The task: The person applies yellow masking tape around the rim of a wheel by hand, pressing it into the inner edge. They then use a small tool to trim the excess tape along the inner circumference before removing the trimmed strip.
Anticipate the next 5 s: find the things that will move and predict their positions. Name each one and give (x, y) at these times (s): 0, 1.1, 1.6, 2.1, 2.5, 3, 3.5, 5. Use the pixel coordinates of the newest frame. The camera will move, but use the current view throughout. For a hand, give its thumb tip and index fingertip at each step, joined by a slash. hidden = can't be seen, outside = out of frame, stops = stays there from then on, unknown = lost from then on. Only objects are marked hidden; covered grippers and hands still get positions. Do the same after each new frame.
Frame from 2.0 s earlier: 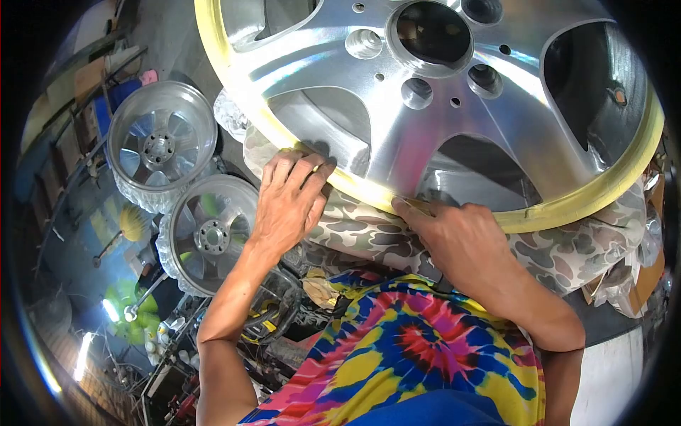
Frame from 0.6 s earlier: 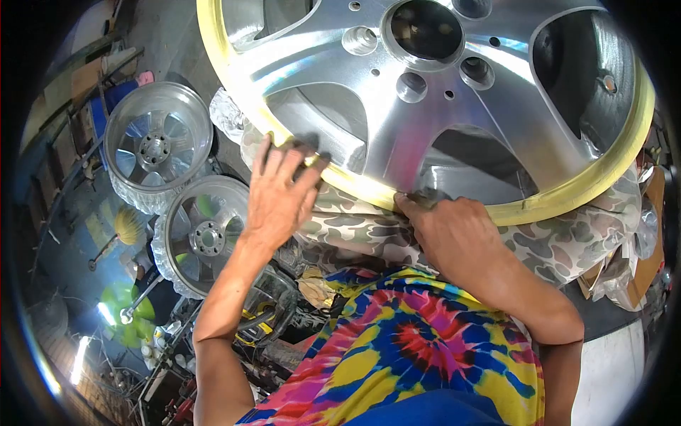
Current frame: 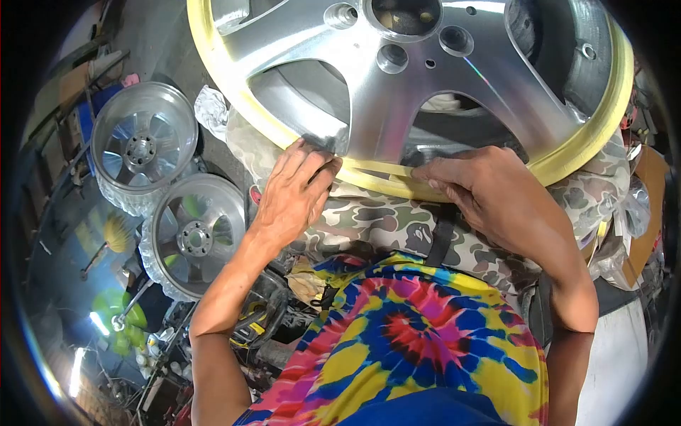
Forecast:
left hand: (323, 189)/(338, 163) (345, 193)/(364, 166) (325, 184)/(341, 160) (337, 190)/(354, 166) (379, 208)/(394, 175) (390, 203)/(402, 177) (404, 206)/(419, 181) (410, 212)/(424, 182)
right hand: (446, 183)/(430, 174) (446, 193)/(432, 183) (446, 190)/(450, 192) (450, 190)/(449, 188) (451, 182)/(440, 177) (467, 185)/(453, 184) (464, 185)/(451, 181) (475, 214)/(468, 202)

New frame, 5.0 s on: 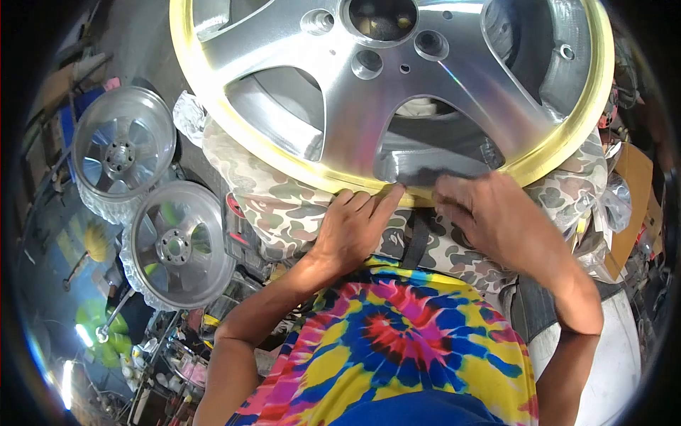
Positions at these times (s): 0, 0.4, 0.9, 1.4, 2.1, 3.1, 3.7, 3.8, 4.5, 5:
yellow masking tape roll with red core: hidden (515, 244) (427, 228) hidden hidden hidden hidden hidden (601, 227) hidden
left hand: (385, 214)/(398, 184) (391, 207)/(400, 181) (375, 199)/(390, 200) (316, 164)/(307, 169) (306, 191)/(318, 168) (340, 197)/(356, 173) (385, 215)/(403, 185) (396, 207)/(405, 183) (385, 204)/(398, 182) (200, 115)/(200, 112)
right hand: (449, 214)/(442, 203) (484, 232)/(488, 222) (409, 255)/(413, 247) (387, 199)/(373, 188) (384, 191)/(385, 189) (420, 186)/(407, 180) (437, 188)/(431, 182) (440, 186)/(438, 181) (612, 210)/(602, 196) (653, 165)/(643, 142)

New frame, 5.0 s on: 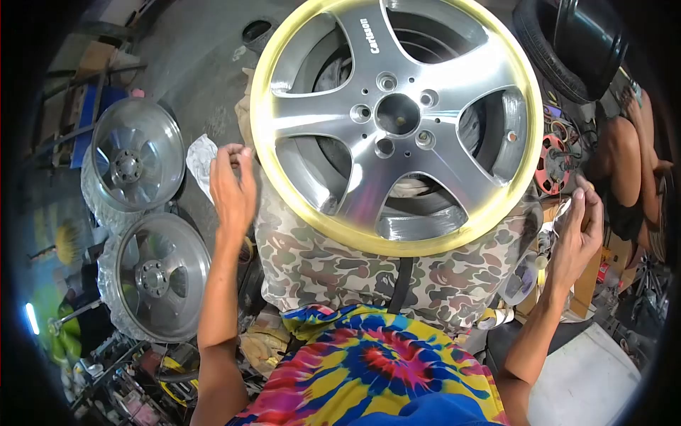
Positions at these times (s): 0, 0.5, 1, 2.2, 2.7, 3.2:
silver five-spoke wheel with yellow taped rim: (397, 114) (400, 110) (402, 65) stops
left hand: (251, 154)/(248, 153) (250, 111)/(268, 137) (262, 28)/(268, 52) (369, 111)/(363, 111) outside (215, 398)/(203, 377)
right hand: (580, 191)/(573, 181) (542, 123)/(531, 132) (544, 108)/(525, 126) (473, 251)/(478, 237) (496, 241)/(499, 229) (542, 211)/(541, 203)

